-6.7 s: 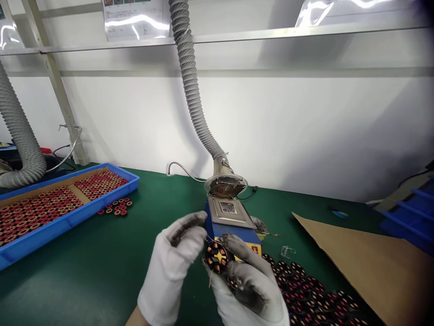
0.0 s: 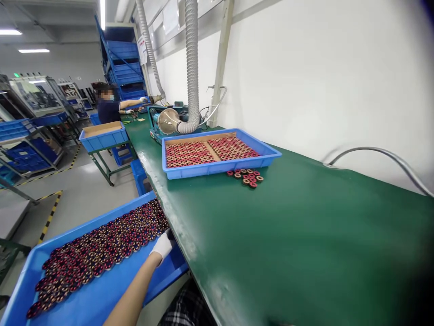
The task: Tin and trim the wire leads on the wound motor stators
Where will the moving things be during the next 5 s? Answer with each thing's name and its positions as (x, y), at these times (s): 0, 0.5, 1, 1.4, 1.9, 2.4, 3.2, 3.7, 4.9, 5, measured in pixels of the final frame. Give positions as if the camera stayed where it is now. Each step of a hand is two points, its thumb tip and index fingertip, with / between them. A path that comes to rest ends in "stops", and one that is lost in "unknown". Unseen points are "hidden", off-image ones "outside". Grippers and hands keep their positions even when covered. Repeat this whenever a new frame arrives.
left hand: (176, 232)/(174, 230) outside outside unknown

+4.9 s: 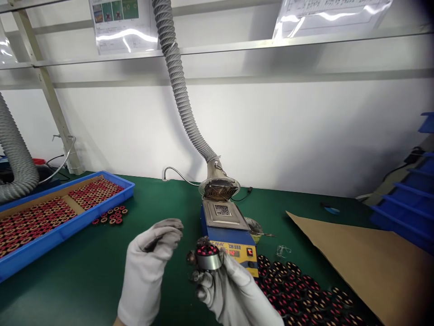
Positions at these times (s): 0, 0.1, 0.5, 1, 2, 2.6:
round motor stator with red windings: (209, 256) (212, 253) (207, 267) (211, 266) (211, 258) (209, 265)
left hand: (179, 240)/(184, 239) (196, 260)/(197, 236) (185, 247)/(189, 250) (187, 251)/(193, 257) (184, 236)/(185, 229) (200, 249)/(197, 234)
right hand: (222, 251)/(202, 245) (228, 249)/(205, 247) (218, 259)/(200, 254) (222, 265)/(208, 246) (210, 264)/(218, 266) (202, 271)/(216, 276)

